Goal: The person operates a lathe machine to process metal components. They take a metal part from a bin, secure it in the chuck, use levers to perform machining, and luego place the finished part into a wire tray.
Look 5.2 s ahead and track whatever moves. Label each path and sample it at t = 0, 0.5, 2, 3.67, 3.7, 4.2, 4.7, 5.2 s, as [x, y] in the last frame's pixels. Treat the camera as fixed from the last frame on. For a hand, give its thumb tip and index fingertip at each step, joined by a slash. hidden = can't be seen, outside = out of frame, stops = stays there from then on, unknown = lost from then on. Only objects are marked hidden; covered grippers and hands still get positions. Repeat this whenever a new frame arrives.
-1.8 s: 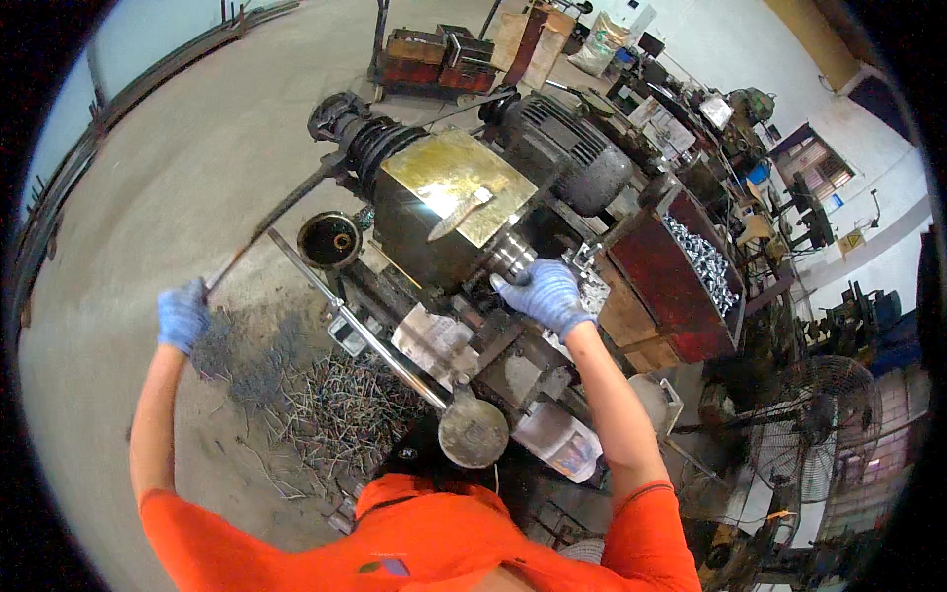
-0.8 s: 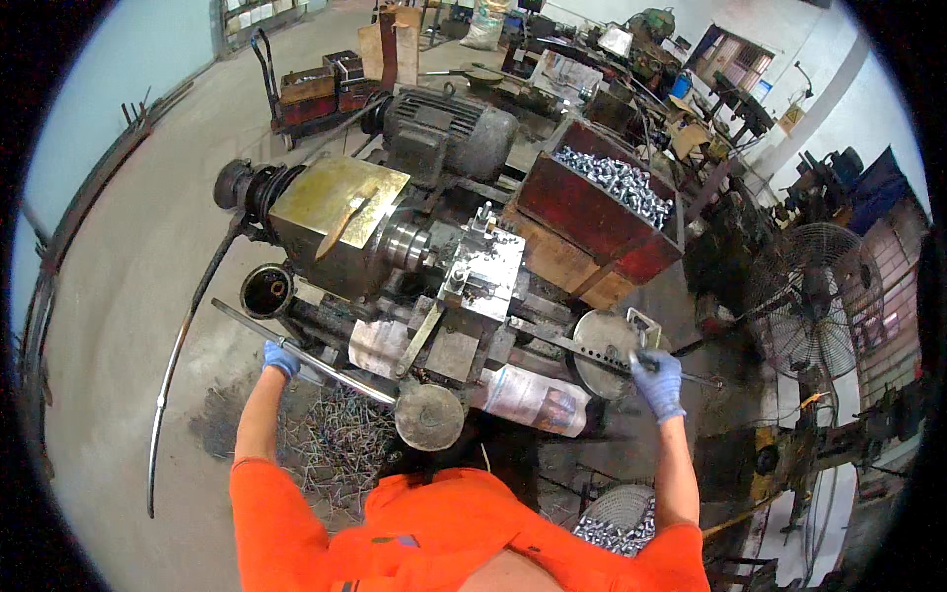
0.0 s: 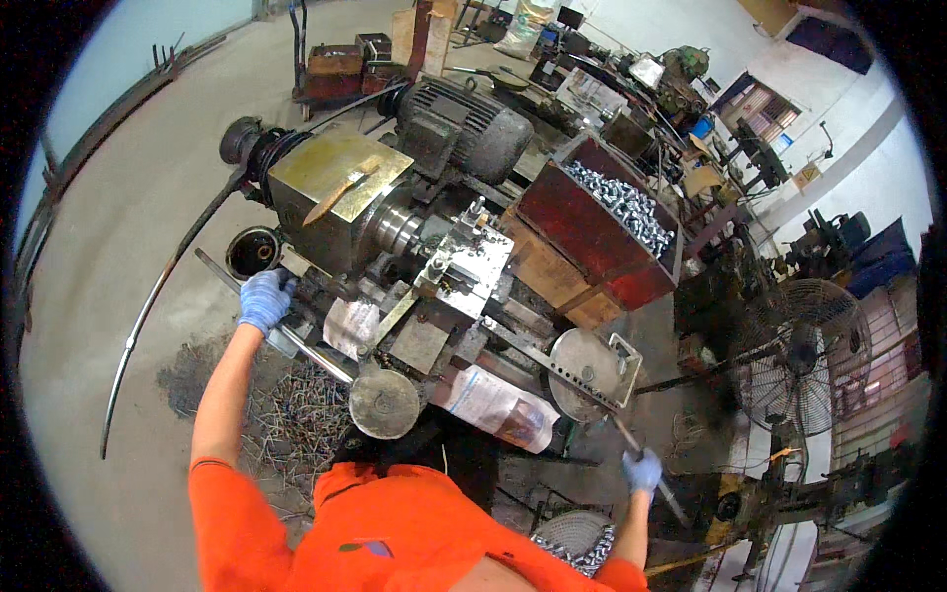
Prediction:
steel carriage feed lever: [645, 465] [613, 495] [606, 498] [600, 505] [599, 502] [598, 505] [596, 503] [608, 497]
left hand: [292, 283]/[284, 283] [279, 273]/[272, 272] [277, 269]/[269, 269] stops
right hand: [628, 454]/[643, 456] [614, 553]/[622, 559] [605, 556]/[614, 565] [594, 559]/[606, 560] [593, 561]/[605, 564] [588, 561]/[600, 566] [586, 566]/[596, 575] [584, 538]/[595, 541]

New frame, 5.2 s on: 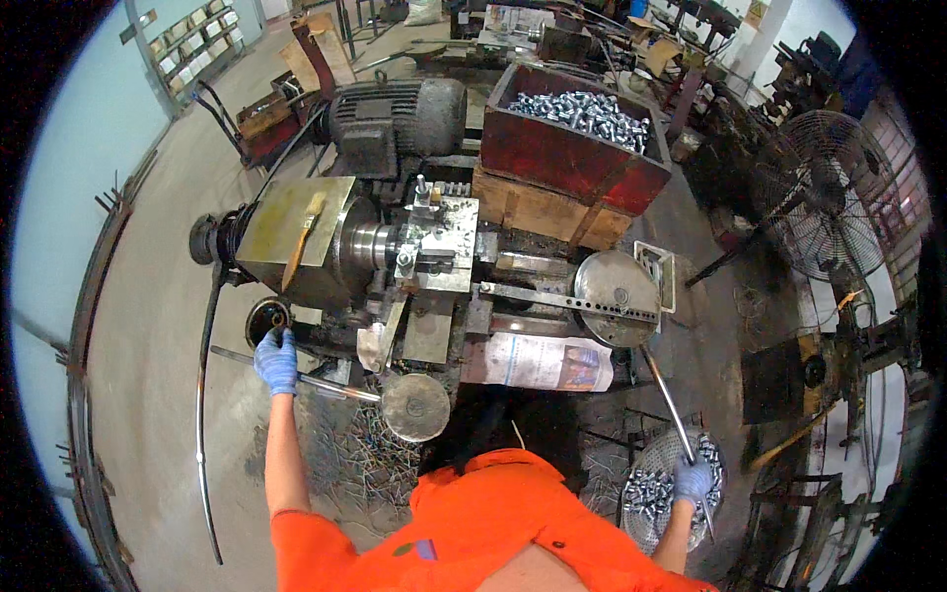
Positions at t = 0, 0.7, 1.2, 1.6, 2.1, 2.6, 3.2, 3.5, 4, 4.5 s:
long black and silver clamp lever: [200, 397] [200, 397] [200, 397] [200, 397] [200, 397] [223, 393] [209, 377] [204, 401] stops
steel carriage feed lever: [676, 423] [716, 322] [721, 339] stops
wooden-handled brush: [303, 238] [303, 238] [303, 238] [303, 238] [303, 238] [303, 238] [303, 238] [303, 238] [382, 266] [291, 242]
left hand: [288, 330]/[282, 328] [287, 333]/[288, 330] [323, 376]/[313, 366] [335, 384]/[331, 384] [254, 361]/[255, 357] [239, 412]/[236, 430] [240, 359]/[220, 345] [291, 259]/[269, 236] [385, 278]/[381, 264] [289, 259]/[284, 246]
right hand: [680, 460]/[692, 459] [695, 320]/[715, 307] [641, 403]/[655, 402] [630, 405]/[643, 403] [454, 271]/[468, 256] [371, 271]/[398, 251] [485, 149]/[514, 132] [522, 291]/[535, 267] [577, 381]/[583, 369] [585, 389]/[592, 379]

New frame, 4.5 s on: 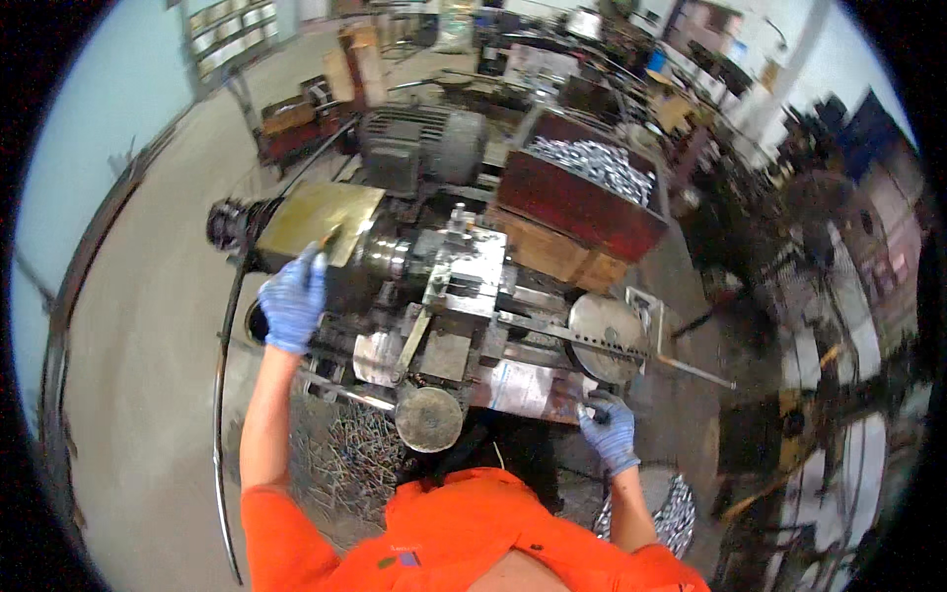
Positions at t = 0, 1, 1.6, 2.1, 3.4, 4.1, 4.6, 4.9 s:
long black and silver clamp lever: [220, 377] [220, 377] [220, 377] [215, 379] [171, 351] [191, 368] stops
steel cross-slide lever with round hub: [326, 386] [326, 386] [326, 386] [326, 386] [326, 386] [326, 386] [326, 386] [305, 374]
small metal part: hidden [632, 512] [614, 367] [418, 255] stops
left hand: [320, 259]/[315, 245] [351, 343]/[345, 349] [307, 332]/[306, 328] [203, 418]/[201, 416] [163, 397]/[163, 396] [324, 390]/[315, 386] [261, 375]/[258, 373] [274, 331]/[267, 325]
right hand: [580, 410]/[586, 402] [630, 511]/[642, 512] [614, 376]/[610, 377] [398, 283]/[421, 263] [387, 246]/[410, 246] [603, 308]/[606, 311] [685, 374]/[698, 367] [688, 383]/[701, 380]

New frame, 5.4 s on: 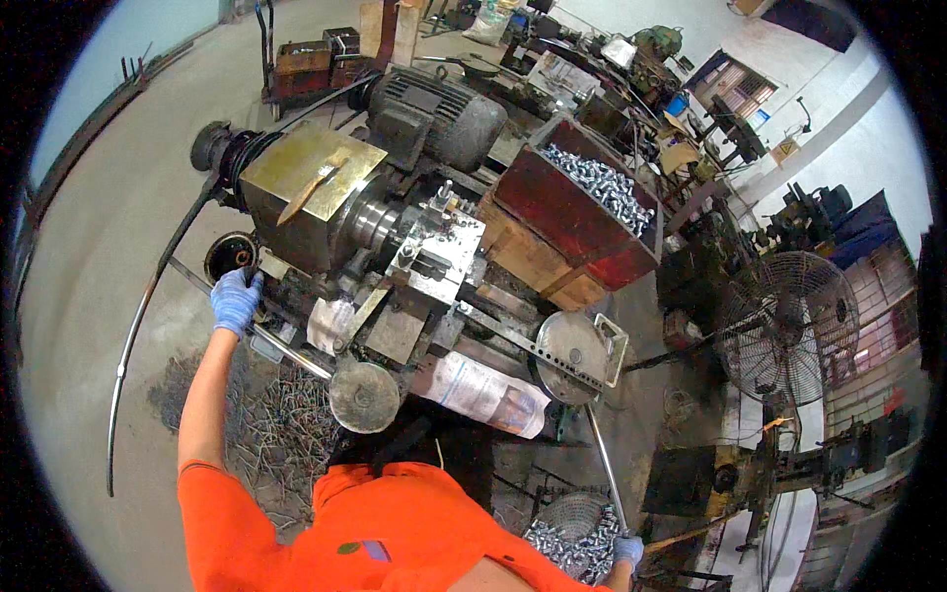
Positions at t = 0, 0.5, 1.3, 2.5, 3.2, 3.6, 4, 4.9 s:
steel carriage feed lever: [608, 471] [607, 476] [604, 478] [601, 480] [598, 485] [596, 485] [595, 494] [597, 483]
right hand: [623, 532]/[626, 542] [618, 540]/[621, 552] [613, 546]/[619, 552] [605, 549]/[613, 555] [603, 550]/[613, 548] [599, 551]/[604, 556] [596, 551]/[607, 553] [589, 492]/[608, 488]

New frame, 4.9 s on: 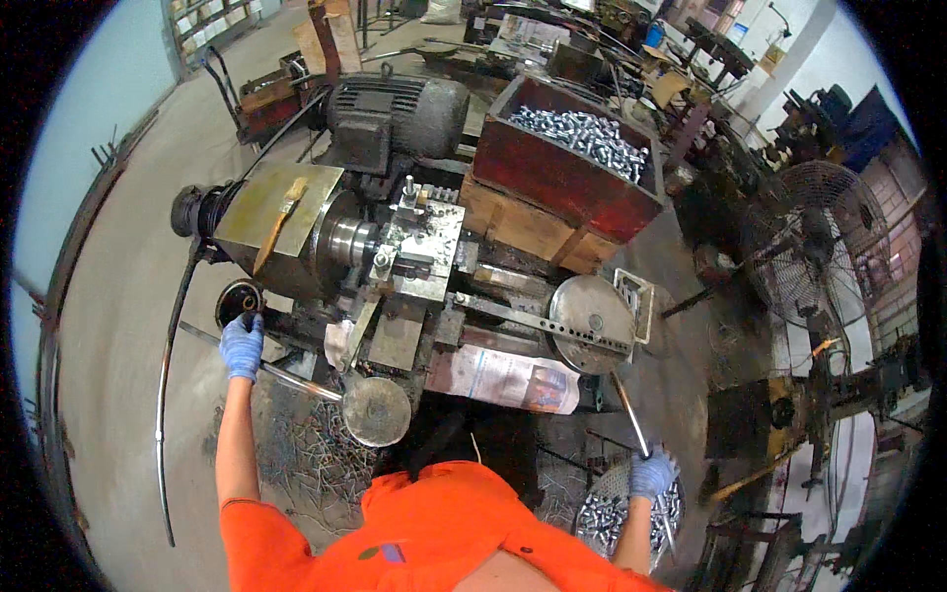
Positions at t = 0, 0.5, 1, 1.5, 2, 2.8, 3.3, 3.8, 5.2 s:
long black and silver clamp lever: [166, 361] [166, 361] [166, 361] [166, 361] [170, 354] [192, 350] [190, 347] hidden [183, 399]
steel carriage feed lever: [644, 447] [688, 338] stops
steel tool carriage block: [420, 247] [440, 251] stops
left hand: [257, 315]/[252, 315] [251, 324]/[251, 322] [297, 363]/[287, 355] [298, 375]/[288, 372] [172, 351]/[170, 345] [205, 369]/[199, 369] [201, 368]/[197, 371] [199, 366]/[195, 363] [444, 358]/[452, 373]
right hand: [637, 457]/[657, 449] [657, 339]/[683, 325] [617, 421]/[627, 422] [623, 405]/[635, 406] [395, 269]/[418, 251] [359, 264]/[387, 253] [551, 196]/[569, 189] [678, 425]/[677, 433] [434, 411]/[443, 391]

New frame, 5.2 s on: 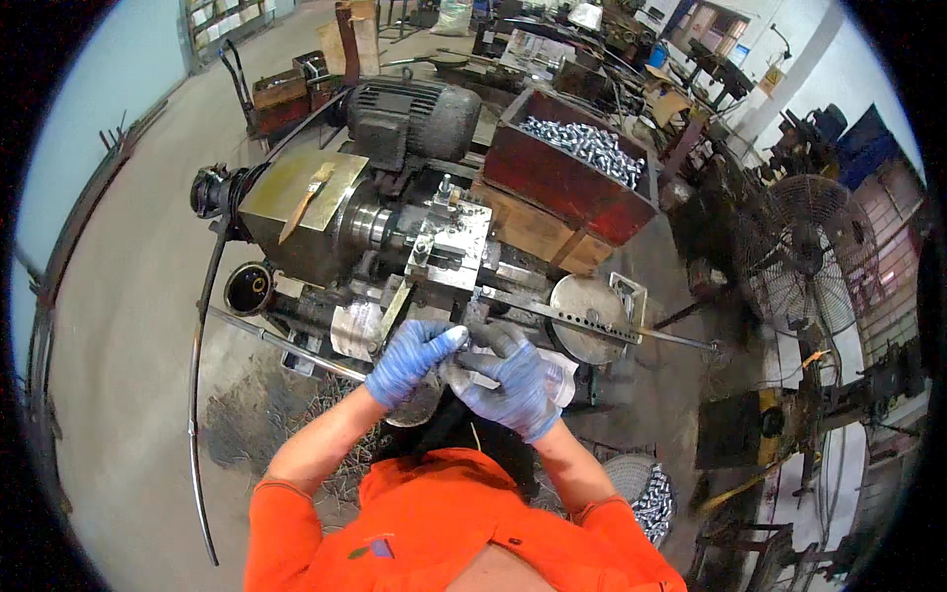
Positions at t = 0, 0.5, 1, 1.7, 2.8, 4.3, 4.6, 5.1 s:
long black and silver clamp lever: [197, 363] [197, 363] [198, 364] [150, 332] [158, 342] stops
steel carriage feed lever: [678, 339] [678, 339] [678, 339] [678, 339] [660, 337] [678, 397] [670, 411] [649, 420]
wooden-handled brush: [305, 203] [305, 203] [305, 203] [305, 203] [305, 203] [376, 268] [309, 208] [303, 208]
small metal part: [465, 343] [404, 286] [397, 232] [387, 229] [394, 230] stops
left hand: [462, 330]/[467, 348] [290, 287]/[292, 304] [200, 391]/[205, 405] [145, 379]/[143, 376] [262, 356]/[254, 351] [367, 275]/[365, 261] [305, 223]/[301, 210] [226, 319]/[229, 326]
right hand: [453, 379]/[462, 360] [398, 305]/[412, 289] [380, 255]/[409, 242] [368, 252]/[394, 242] [653, 340]/[667, 334] [660, 386]/[673, 390] [654, 401]/[667, 405] [675, 486]/[686, 489]

